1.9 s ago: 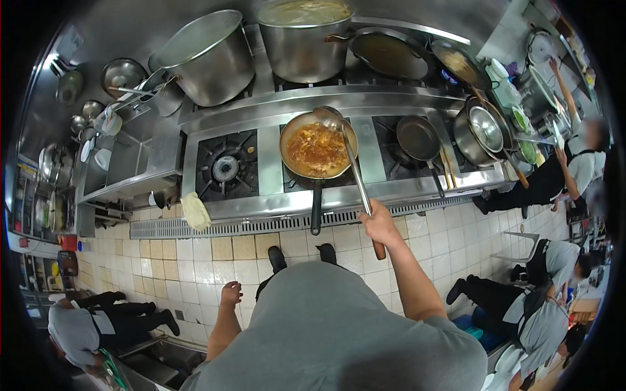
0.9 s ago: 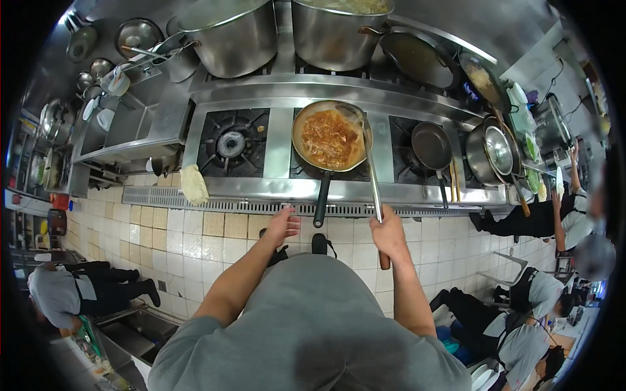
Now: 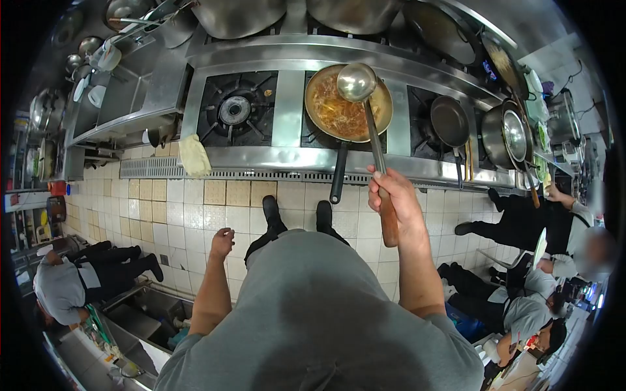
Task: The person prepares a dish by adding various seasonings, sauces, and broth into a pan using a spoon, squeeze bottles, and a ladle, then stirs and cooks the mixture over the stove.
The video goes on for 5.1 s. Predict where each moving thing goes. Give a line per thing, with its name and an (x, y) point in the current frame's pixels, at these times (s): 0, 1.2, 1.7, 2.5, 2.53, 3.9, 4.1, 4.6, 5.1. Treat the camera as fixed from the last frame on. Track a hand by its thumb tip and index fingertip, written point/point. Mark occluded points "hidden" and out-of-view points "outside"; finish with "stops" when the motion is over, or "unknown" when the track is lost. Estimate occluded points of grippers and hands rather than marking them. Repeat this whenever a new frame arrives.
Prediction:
long steel ladle with wooden handle: (375, 145) (356, 132) (352, 144) (412, 199) (414, 201) (435, 252) (434, 270) (427, 287) (428, 289)
left hand: (232, 229)/(231, 228) (231, 233)/(230, 233) (233, 224)/(232, 225) (270, 196)/(267, 196) (273, 195)/(270, 195) (345, 177)/(338, 176) (348, 177)/(339, 175) (348, 175)/(335, 173) (352, 176)/(338, 170)
right hand: (378, 170)/(370, 167) (352, 147)/(348, 148) (361, 168)/(349, 167) (424, 266)/(406, 246) (425, 269)/(407, 249) (423, 289)/(421, 276) (422, 298)/(421, 288) (420, 303)/(415, 298) (421, 303)/(416, 298)

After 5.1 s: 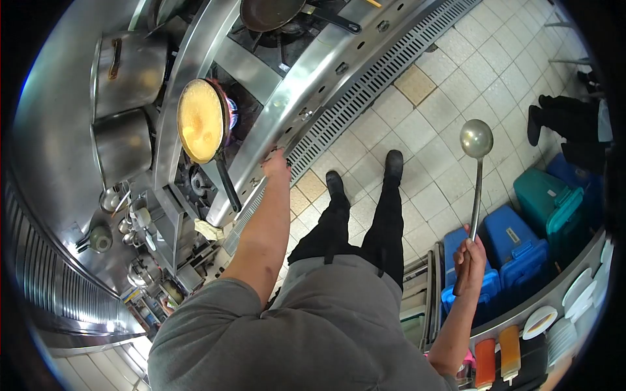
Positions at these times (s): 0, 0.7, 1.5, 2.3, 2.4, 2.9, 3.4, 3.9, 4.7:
long steel ladle with wooden handle: (477, 200) (474, 197) (193, 151) (176, 207) (199, 218) (334, 198) (327, 184) (265, 183) (426, 64)
small black frying pan: (272, 12) (272, 12) (272, 12) (272, 12) (272, 12) (272, 12) (272, 12) (272, 12) (253, 17)
left hand: (281, 146)/(272, 151) (275, 149)/(275, 150) (273, 227)/(270, 225) (251, 232)/(252, 231) (247, 229)/(249, 228) (255, 224)/(256, 222) (267, 234)/(267, 232) (187, 218)/(186, 215) (287, 60)/(295, 64)
right hand: (470, 235)/(466, 225) (463, 235)/(462, 224) (219, 174)/(222, 165) (201, 254)/(203, 236) (229, 279)/(230, 257) (334, 218)/(336, 217) (324, 229)/(328, 214) (266, 221)/(277, 201) (432, 204)/(439, 157)

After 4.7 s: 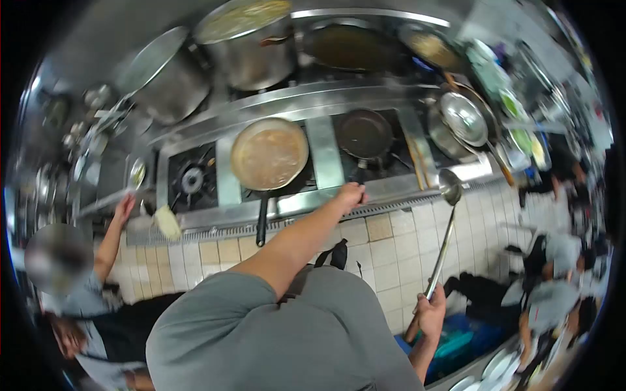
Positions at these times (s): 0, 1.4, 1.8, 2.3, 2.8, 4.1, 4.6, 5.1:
long steel ladle with wooden handle: (443, 249) (257, 198) (266, 196) (257, 210) (296, 194) (309, 176) (260, 176) (112, 270)
left hand: (364, 183)/(364, 187) (168, 224)/(168, 226) (169, 224)/(167, 224) (216, 235)/(217, 232) (292, 217)/(290, 216) (142, 246)/(147, 250) unknown
right hand: (420, 294)/(428, 279) (257, 236)/(262, 224) (268, 228)/(270, 217) (265, 223)/(265, 217) (299, 201)/(305, 190) (347, 203)/(346, 190) (351, 249)/(362, 212) unknown

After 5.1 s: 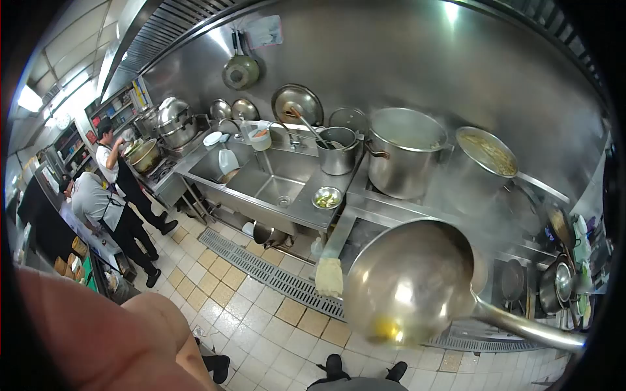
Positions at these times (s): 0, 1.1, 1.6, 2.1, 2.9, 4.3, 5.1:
long steel ladle with wooden handle: (479, 308) hidden (521, 307) (443, 359) outside outside outside

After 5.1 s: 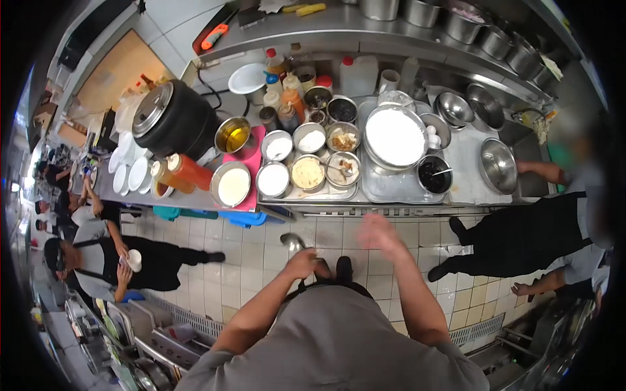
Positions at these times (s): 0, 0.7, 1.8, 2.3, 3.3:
long steel ladle with wooden handle: (303, 254) (260, 289) (274, 287) (284, 339) (387, 375)
small clear seasoning shaker: (419, 89) (419, 89) hidden (398, 92) outside
left hand: (317, 261)/(316, 258) (248, 276)/(249, 278) (257, 284)/(260, 285) (271, 343)/(278, 339) (387, 383)/(388, 377)
right hand: (369, 220)/(364, 215) (419, 159)/(411, 157) (411, 118)/(405, 111) (404, 90)/(391, 92) outside

